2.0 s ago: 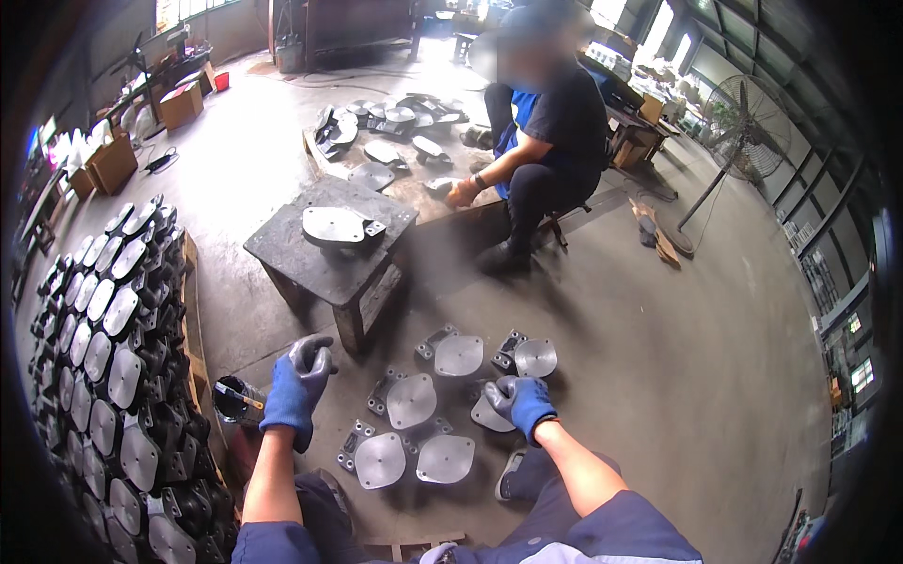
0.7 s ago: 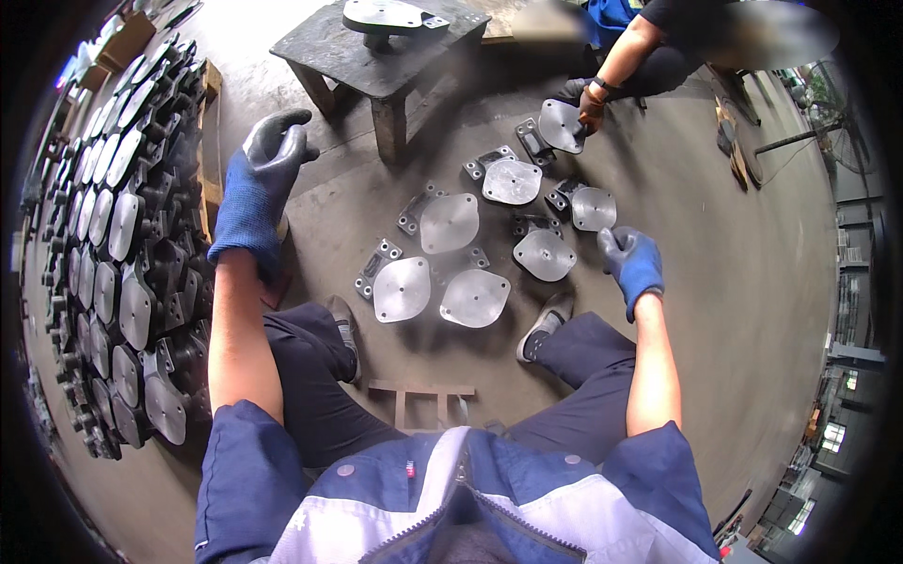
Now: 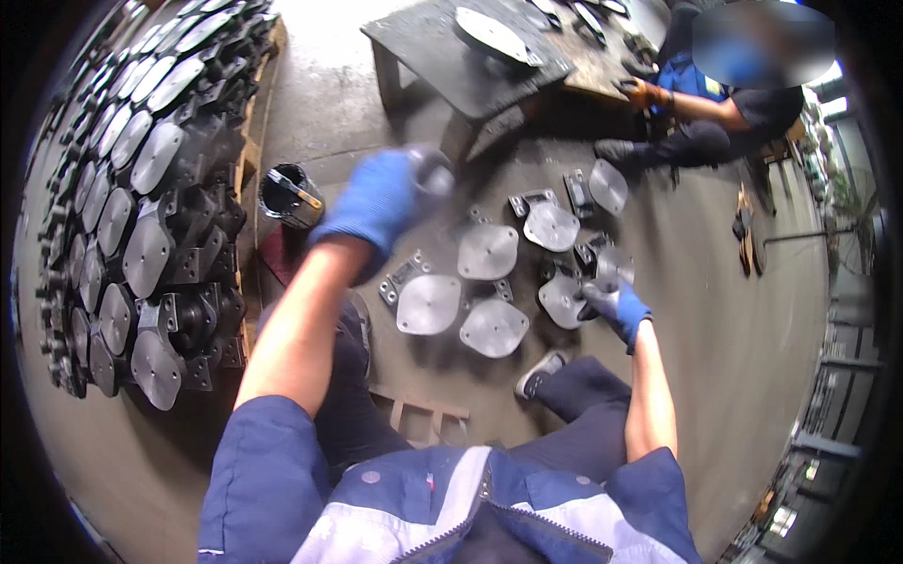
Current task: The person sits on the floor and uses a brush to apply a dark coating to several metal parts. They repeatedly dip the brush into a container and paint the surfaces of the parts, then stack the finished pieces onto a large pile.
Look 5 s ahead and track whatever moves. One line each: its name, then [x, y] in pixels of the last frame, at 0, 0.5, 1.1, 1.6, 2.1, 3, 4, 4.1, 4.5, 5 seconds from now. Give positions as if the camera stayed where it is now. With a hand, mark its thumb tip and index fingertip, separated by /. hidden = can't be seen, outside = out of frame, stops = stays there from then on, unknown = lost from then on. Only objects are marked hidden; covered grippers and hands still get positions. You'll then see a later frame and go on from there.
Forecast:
paint brush with wooden handle: [295, 189] [295, 189] [283, 191] [290, 192] [284, 190] [603, 210] [590, 194] [590, 194] [590, 196] [594, 203]
left hand: [438, 174]/[437, 160] [437, 110]/[432, 83] [380, 81]/[372, 65] [358, 66]/[352, 52] [350, 74]/[344, 61] [438, 132]/[436, 111] [435, 148]/[439, 127] [436, 149]/[441, 127] [440, 150]/[445, 129] [445, 156]/[450, 135]
right hand: [592, 282]/[591, 287] [388, 166]/[385, 167] [311, 181]/[315, 181] [324, 187]/[329, 187] [316, 190]/[319, 192] [609, 229]/[607, 229] [602, 208]/[601, 208] [604, 211]/[604, 211] stops

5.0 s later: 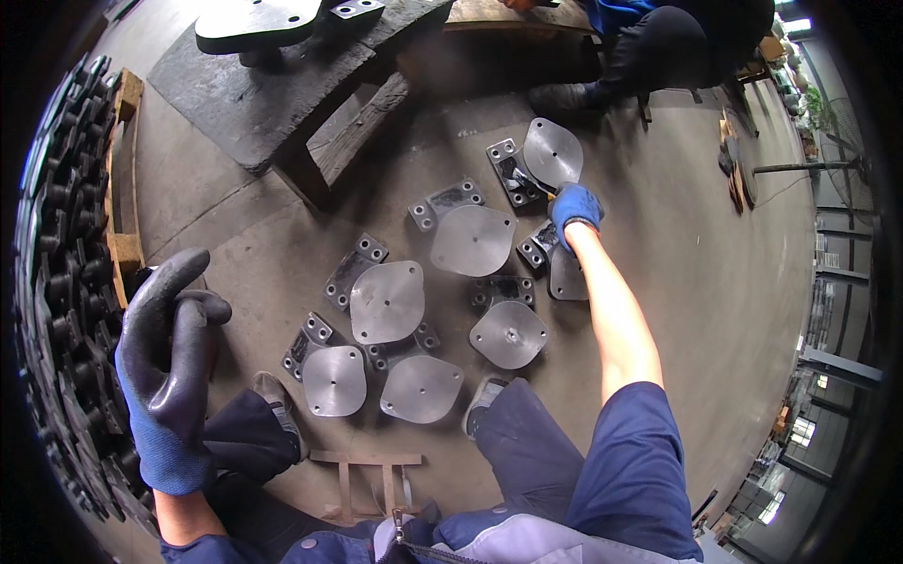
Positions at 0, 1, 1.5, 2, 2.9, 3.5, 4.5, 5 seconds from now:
left hand: [188, 315]/[191, 262] [188, 315]/[190, 260] [188, 313]/[192, 257] [189, 314]/[188, 252] [197, 327]/[202, 267] [204, 322]/[201, 257] stops
right hand: [554, 198]/[557, 195] [555, 205]/[557, 201] [555, 208]/[557, 202] [556, 210]/[556, 205] [552, 198]/[553, 193] [537, 195]/[537, 192] [554, 214]/[553, 209] [551, 202]/[552, 194]

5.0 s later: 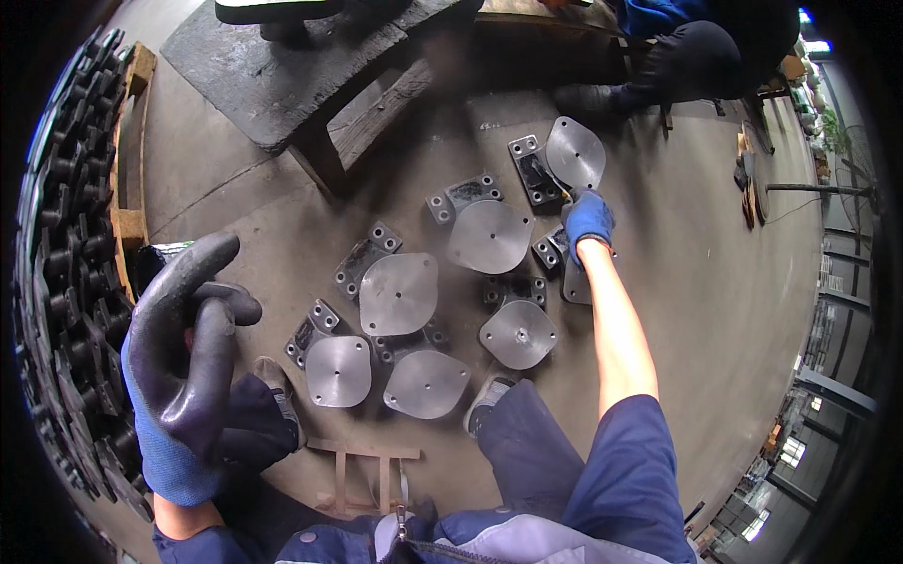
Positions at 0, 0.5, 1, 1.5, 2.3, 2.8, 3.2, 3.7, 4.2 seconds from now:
paint brush with wooden handle: [557, 186] [556, 181] [553, 185] [553, 182] [564, 195] [565, 199] [493, 231] [144, 271] [136, 301]
left hand: [213, 313]/[212, 240] [212, 316]/[217, 244] [211, 317]/[217, 243] [215, 312]/[208, 234] [207, 313]/[206, 239] [191, 339]/[196, 262] [289, 446]/[292, 399] [182, 420]/[151, 350] [134, 359]/[119, 302]
right hand: [575, 204]/[575, 196] [566, 199]/[569, 193] [566, 201]/[567, 197] [567, 198]/[567, 194] [577, 212]/[578, 209] [580, 215]/[579, 211] [525, 242]/[524, 242] [217, 263]/[212, 255] [197, 283]/[203, 287]

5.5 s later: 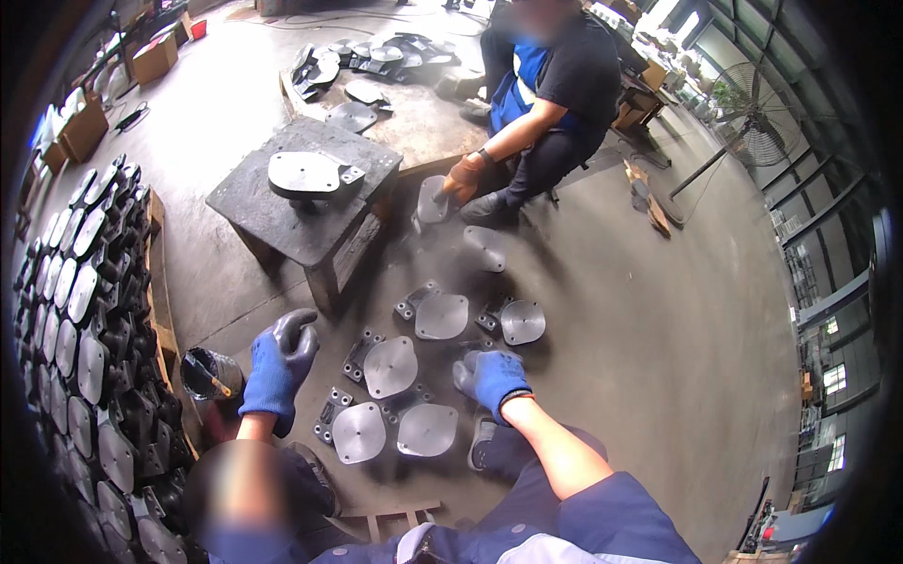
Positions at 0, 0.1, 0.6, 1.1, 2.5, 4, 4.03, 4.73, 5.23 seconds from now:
left hand: [310, 333]/[311, 317] [307, 333]/[310, 317] [300, 332]/[302, 318] [313, 343]/[316, 328] [332, 355]/[337, 340] [269, 319]/[269, 310] [266, 320]/[266, 310] [252, 323]/[257, 314] [323, 356]/[319, 349]
right hand: [458, 367]/[471, 372] [452, 368]/[466, 373] [440, 368]/[453, 373] [436, 378]/[448, 379] [449, 344]/[440, 339] [453, 490]/[465, 480] [453, 489]/[465, 479] [465, 411]/[483, 408] [438, 430]/[457, 416]

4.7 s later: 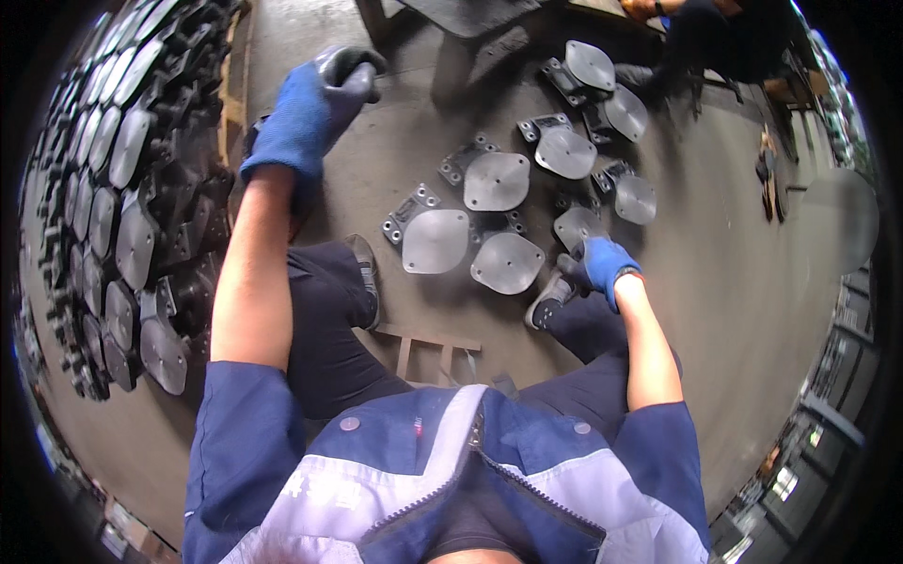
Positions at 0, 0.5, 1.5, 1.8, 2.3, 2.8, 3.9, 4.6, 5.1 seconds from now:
metal casting with oval plate: [506, 261] [506, 261] [506, 261] [506, 261] [506, 261] [506, 261] [499, 260] [515, 272] [454, 240]
left hand: [368, 69]/[376, 63] [446, 133]/[442, 124] [454, 130]/[460, 116] [446, 135]/[454, 121] [445, 137]/[452, 124] [441, 141]/[447, 127] [355, 69]/[358, 53] [471, 118]/[465, 117] [382, 268]/[368, 261]
right hand: [563, 260]/[578, 265] [527, 267]/[548, 261] [516, 264]/[532, 262] [512, 279]/[525, 276] [508, 285]/[519, 279] [507, 284]/[518, 276] [495, 255]/[492, 259] [440, 240]/[438, 245] [463, 236]/[459, 238]

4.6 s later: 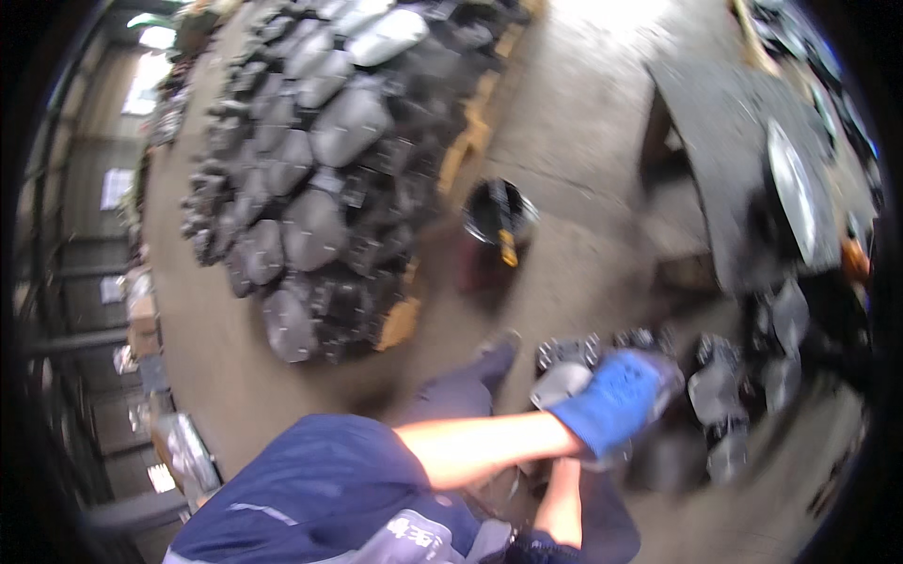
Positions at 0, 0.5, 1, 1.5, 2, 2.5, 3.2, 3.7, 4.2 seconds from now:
metal casting with oval plate: [604, 446] [582, 397] [541, 510] [375, 410] [265, 374] [216, 241] [230, 264] [227, 267] [241, 261]
left hand: [662, 387]/[660, 380] [513, 410]/[506, 392] [352, 412]/[355, 398] [303, 465]/[308, 465] [274, 424]/[279, 414] [189, 288]/[210, 282] [222, 298]/[240, 294] [222, 282]/[233, 276] [249, 284]/[258, 282]
right hand: [572, 381]/[568, 378] [590, 400]/[587, 397] [519, 544]/[575, 496] [364, 476]/[388, 434] [248, 402]/[261, 381] [202, 255]/[209, 243] [216, 294]/[218, 290] [212, 281]/[220, 259] [213, 271]/[220, 259]

